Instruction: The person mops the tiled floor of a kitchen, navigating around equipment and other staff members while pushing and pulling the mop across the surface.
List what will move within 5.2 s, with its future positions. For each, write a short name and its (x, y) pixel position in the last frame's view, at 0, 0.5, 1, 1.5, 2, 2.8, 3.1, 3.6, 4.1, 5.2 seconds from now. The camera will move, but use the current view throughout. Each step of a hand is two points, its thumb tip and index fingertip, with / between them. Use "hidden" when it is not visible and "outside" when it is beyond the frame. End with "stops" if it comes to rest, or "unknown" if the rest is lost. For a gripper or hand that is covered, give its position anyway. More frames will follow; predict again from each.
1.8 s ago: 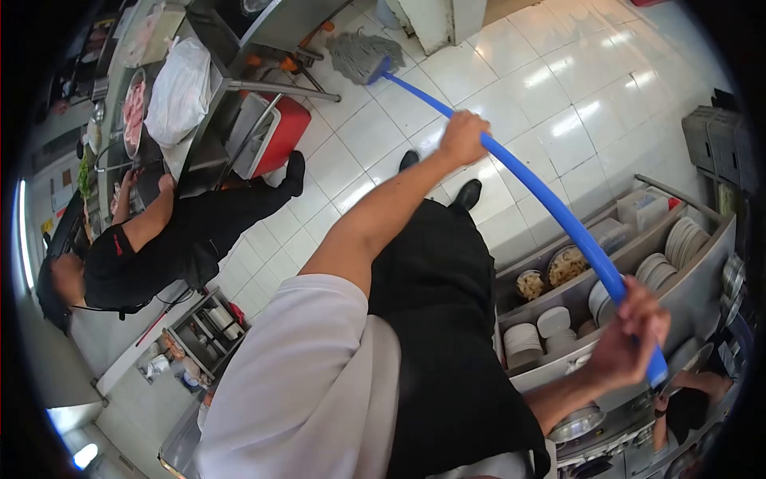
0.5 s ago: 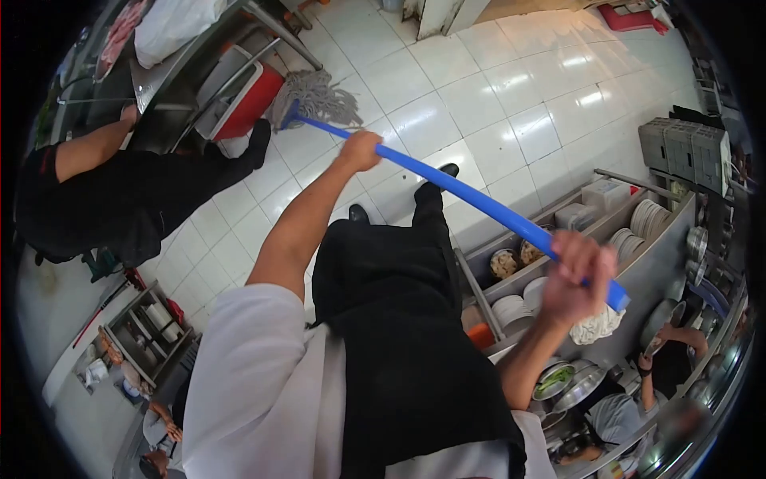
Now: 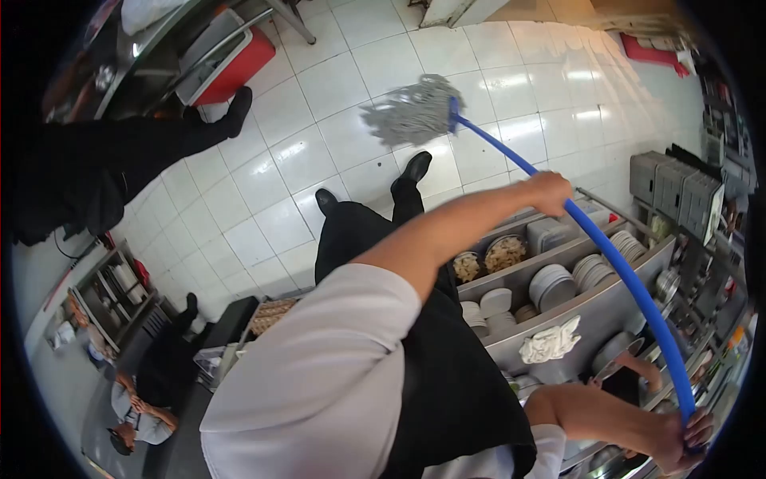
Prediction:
string mop with blue handle: (524, 165) (496, 169) (206, 240) (185, 250) (456, 185) (570, 176) (475, 196) (158, 282) (153, 360) (418, 299)
left hand: (562, 212)/(559, 209) (557, 203)/(553, 195) (245, 205)/(242, 198) (203, 227)/(196, 227) (521, 218)/(517, 210) (613, 233)/(606, 222) (534, 260)/(534, 250) (175, 257)/(173, 256) (154, 322)/(161, 324) (404, 261)/(402, 264)

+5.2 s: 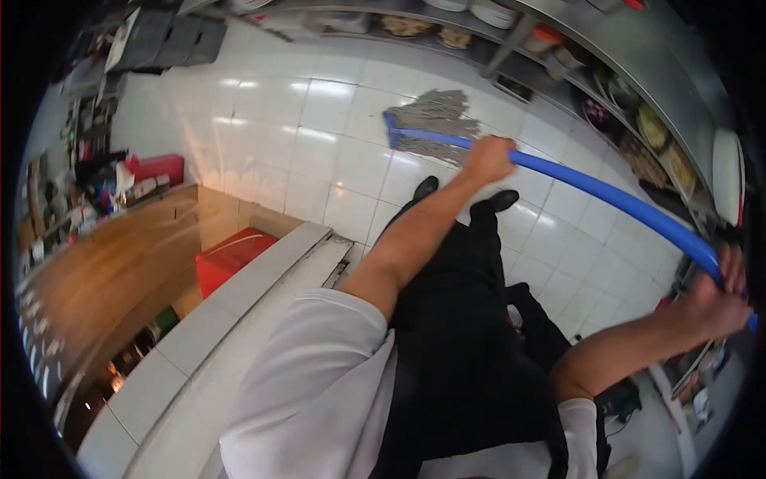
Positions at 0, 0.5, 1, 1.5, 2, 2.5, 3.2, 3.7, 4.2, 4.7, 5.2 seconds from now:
string mop with blue handle: (524, 159) (263, 214) (501, 233) (658, 350) (671, 324) (663, 294) (377, 146) (552, 181) (532, 172) (515, 165) (242, 205)
left hand: (508, 160)/(512, 156) (268, 185)/(266, 189) (454, 213)/(456, 212) (630, 337)/(631, 332) (653, 311)/(653, 307) (649, 283)/(646, 279) (362, 153)/(359, 156) (521, 191)/(513, 188) unknown

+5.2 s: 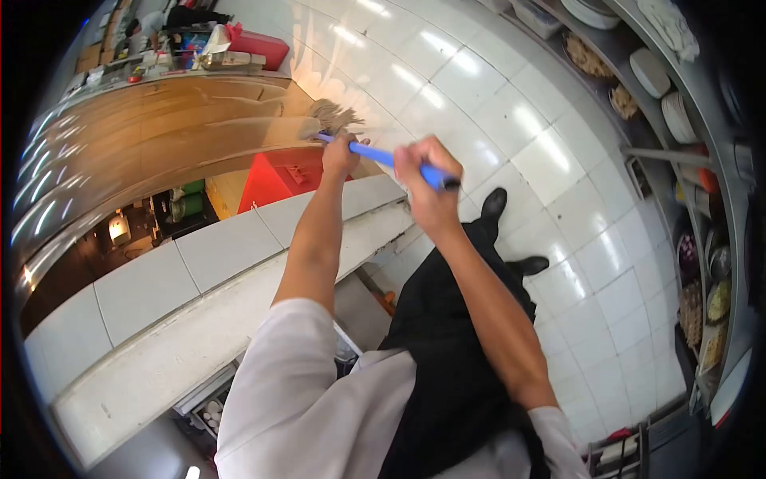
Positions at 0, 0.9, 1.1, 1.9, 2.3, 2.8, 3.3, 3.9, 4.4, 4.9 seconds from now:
string mop with blue handle: (364, 151) (626, 349) (634, 367) (392, 151) (302, 159) (367, 250) (314, 335) (259, 127) (191, 110) (235, 34)
left hand: (368, 145)/(358, 144) (627, 399)/(630, 390) (621, 417)/(622, 411) (419, 143)/(421, 140) (317, 143)/(311, 146) (425, 246)/(425, 245) (425, 301)/(415, 306) (292, 106)/(285, 109) (254, 81)/(249, 99) (265, 34)/(260, 37)

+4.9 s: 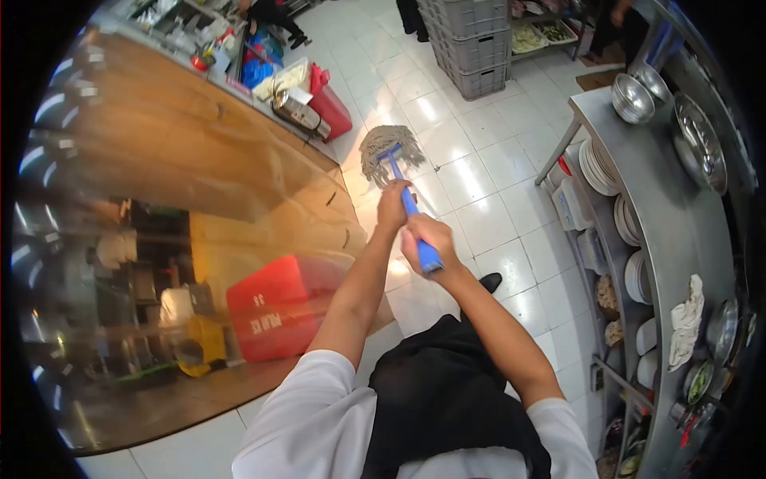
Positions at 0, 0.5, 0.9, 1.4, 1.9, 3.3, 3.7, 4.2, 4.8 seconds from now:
string mop with blue handle: (407, 200) (473, 164) (524, 119) (501, 56) (481, 41) (498, 56) (492, 43) (460, 15) (524, 20)
left hand: (414, 196)/(408, 195) (475, 176)/(466, 172) (537, 154)/(528, 154) (523, 81)/(518, 80) (507, 88)/(498, 85) (520, 96)/(519, 94) (504, 85)/(500, 82) (487, 71)/(476, 67) (542, 65)/(536, 61)
right hand: (408, 234)/(421, 243) (511, 207)/(533, 213) (566, 107)/(608, 126) (478, 40)/(483, 47) outside (443, 20)/(443, 27) (446, 41)/(443, 44) outside outside/(493, 3)

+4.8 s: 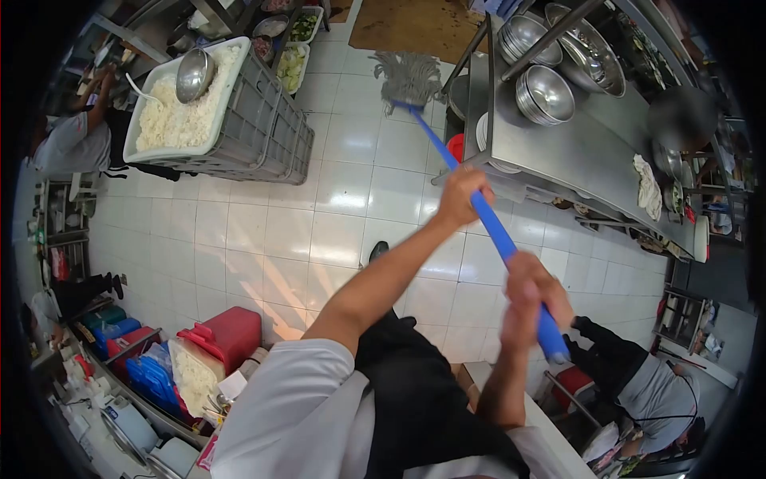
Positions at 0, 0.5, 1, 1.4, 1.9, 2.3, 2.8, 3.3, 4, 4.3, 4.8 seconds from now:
string mop with blue handle: (452, 163) (447, 160) (446, 162) (431, 209) (420, 157) (457, 265) (455, 262) (348, 138) (354, 98) (379, 182) (511, 378)
left hand: (491, 194)/(482, 195) (497, 205)/(487, 204) (462, 166)/(456, 167) (478, 239)/(469, 243) (415, 149)/(412, 146) (488, 257)/(484, 259) (461, 228)/(451, 232) (407, 146)/(399, 154) (365, 99)/(359, 99) (410, 202)/(403, 204) (538, 407)/(537, 399)
right hand: (530, 284)/(522, 295) (641, 394)/(635, 385) (528, 278)/(529, 292) (703, 401)/(683, 409) (481, 228)/(486, 240) (555, 390)/(559, 391) (561, 421)/(562, 417) (479, 255)/(486, 263) (360, 135)/(371, 140) (422, 279)/(431, 284) (607, 476)/(597, 478)

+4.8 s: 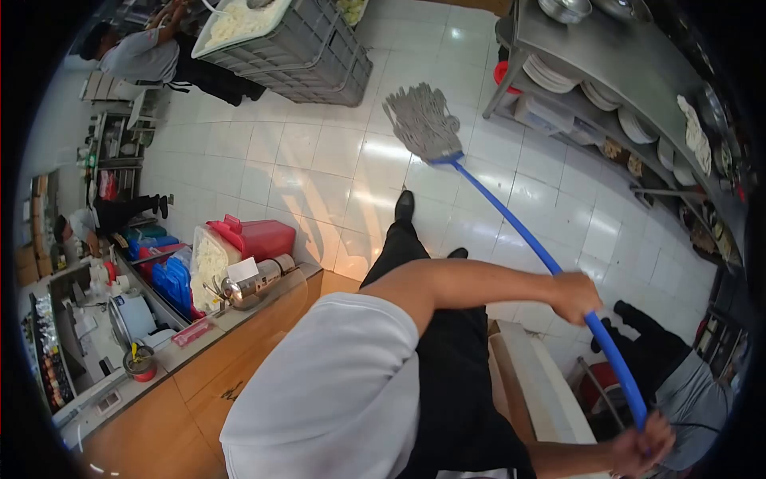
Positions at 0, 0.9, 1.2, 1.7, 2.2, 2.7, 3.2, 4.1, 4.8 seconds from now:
string mop with blue handle: (546, 259) (297, 146) (290, 155) (500, 211) (605, 306) (578, 248) (284, 164) (579, 288) (658, 264)
left hand: (579, 324)/(578, 312) (321, 151)/(319, 149) (298, 158)/(292, 153) (531, 246)/(535, 242) (615, 361)/(615, 355) (600, 284)/(604, 277) (304, 168)/(302, 171) (595, 337)/(591, 327) (637, 318)/(641, 316)
right hand: (664, 447)/(649, 449) (371, 136)/(361, 144) (303, 156)/(303, 160) (643, 310)/(633, 298) unknown

